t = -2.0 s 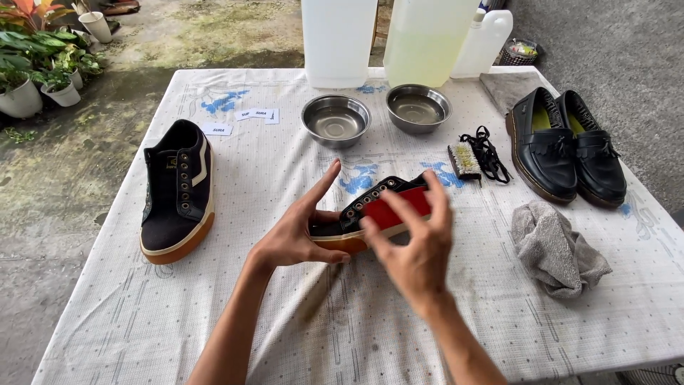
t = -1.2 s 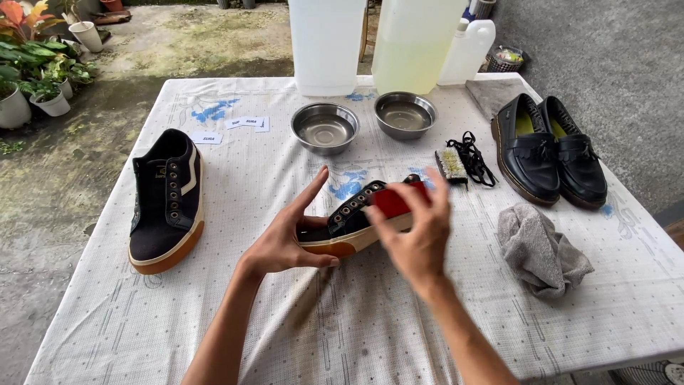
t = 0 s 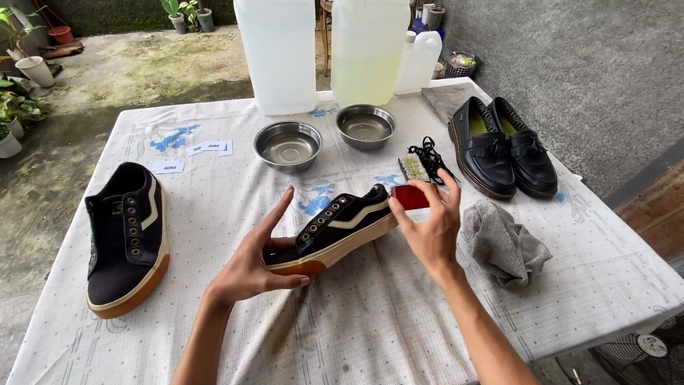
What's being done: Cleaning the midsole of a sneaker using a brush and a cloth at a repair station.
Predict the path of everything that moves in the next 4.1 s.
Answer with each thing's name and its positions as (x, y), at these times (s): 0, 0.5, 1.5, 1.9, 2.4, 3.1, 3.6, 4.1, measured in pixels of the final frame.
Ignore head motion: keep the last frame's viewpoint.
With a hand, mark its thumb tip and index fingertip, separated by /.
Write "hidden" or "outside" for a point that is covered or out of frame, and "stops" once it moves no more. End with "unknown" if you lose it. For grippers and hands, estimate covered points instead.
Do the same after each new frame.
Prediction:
red shoe brush with black bristles: (415, 196) (390, 205) (315, 237) (364, 185) (367, 188) (357, 188) (375, 179) (364, 199)
right hand: (391, 199)/(409, 184) (362, 218)/(373, 199) (294, 270)/(298, 231) (343, 198)/(355, 176) (346, 200)/(358, 180) (334, 202)/(344, 182) (354, 191)/(365, 171) (340, 215)/(351, 188)

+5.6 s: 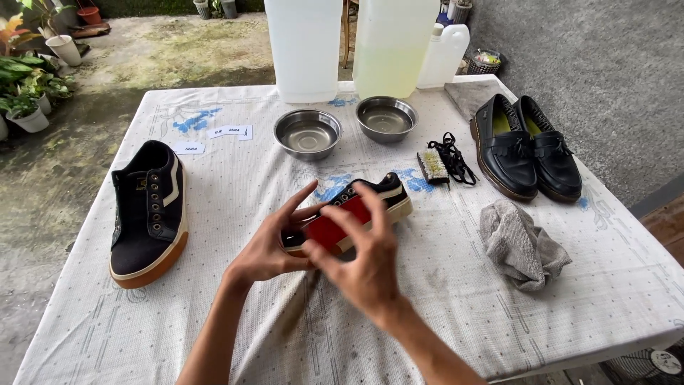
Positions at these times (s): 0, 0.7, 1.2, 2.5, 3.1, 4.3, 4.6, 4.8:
red shoe brush with black bristles: (338, 224) (413, 187) (441, 177) (453, 175) (471, 253) (461, 260) stops
gray cloth: (520, 246) (520, 246) (520, 246) (520, 246) (520, 246) (425, 200) (407, 207) (392, 203)
left hand: (320, 272)/(316, 182) (323, 269)/(316, 182) (322, 278)/(322, 188) (305, 273)/(324, 186) (305, 269)/(322, 193) (318, 273)/(331, 192) (315, 268)/(326, 187) (316, 269)/(326, 185)
right hand: (307, 245)/(324, 212) (389, 192)/(405, 176) (420, 186)/(431, 167) (427, 187)/(443, 166) (464, 275)/(476, 237) (429, 197)/(426, 181) (405, 205)/(404, 194) (384, 220)/(382, 204)

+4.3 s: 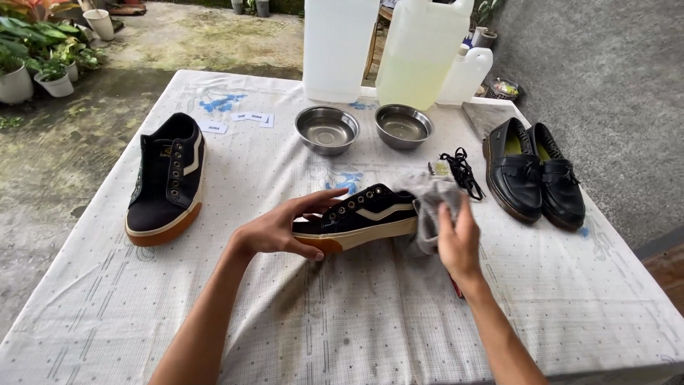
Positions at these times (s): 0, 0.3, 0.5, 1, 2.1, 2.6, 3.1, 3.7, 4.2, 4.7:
black sneaker with white stripe: (360, 219) (353, 216) (350, 217) (356, 217) (341, 217) (355, 213) stops
gray cloth: (431, 209) (413, 213) (399, 207) (361, 214) (377, 204) (461, 193) (405, 194) (360, 197) (425, 194) (362, 200)
left hand: (320, 261)/(343, 186) (317, 256)/(339, 181) (319, 257)/(339, 179) (323, 265)/(339, 177) (324, 258)/(337, 172) (317, 255)/(329, 171) (317, 251)/(331, 169) (323, 257)/(333, 168) (319, 253)/(332, 172) (325, 262)/(340, 172)
right hand: (436, 206)/(435, 190) (411, 210)/(412, 200) (388, 222)/(389, 206) (357, 247)/(354, 231) (342, 227)/(340, 204) (504, 194)/(480, 164) (396, 213)/(391, 185) (332, 226)/(321, 200) (411, 206)/(406, 197) (336, 220)/(336, 207)

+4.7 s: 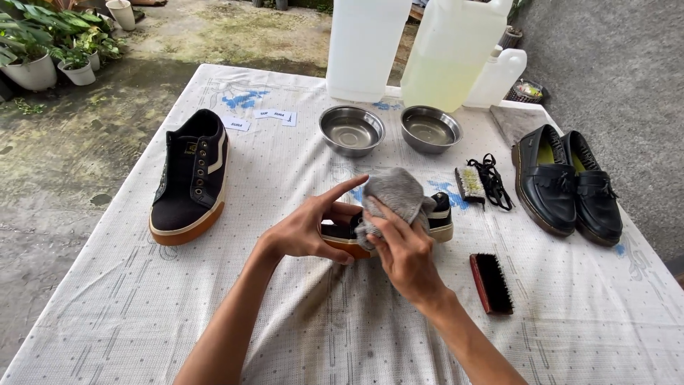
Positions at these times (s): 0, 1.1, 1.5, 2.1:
gray cloth: (393, 209) (395, 221) (362, 209) (423, 211)
left hand: (355, 273)/(372, 178) (341, 269)/(353, 169) (345, 265)/(358, 174) (346, 263)/(363, 178)
right hand: (366, 229)/(365, 215) (395, 263)/(392, 255) (355, 256)/(340, 230) (419, 241)/(411, 223)

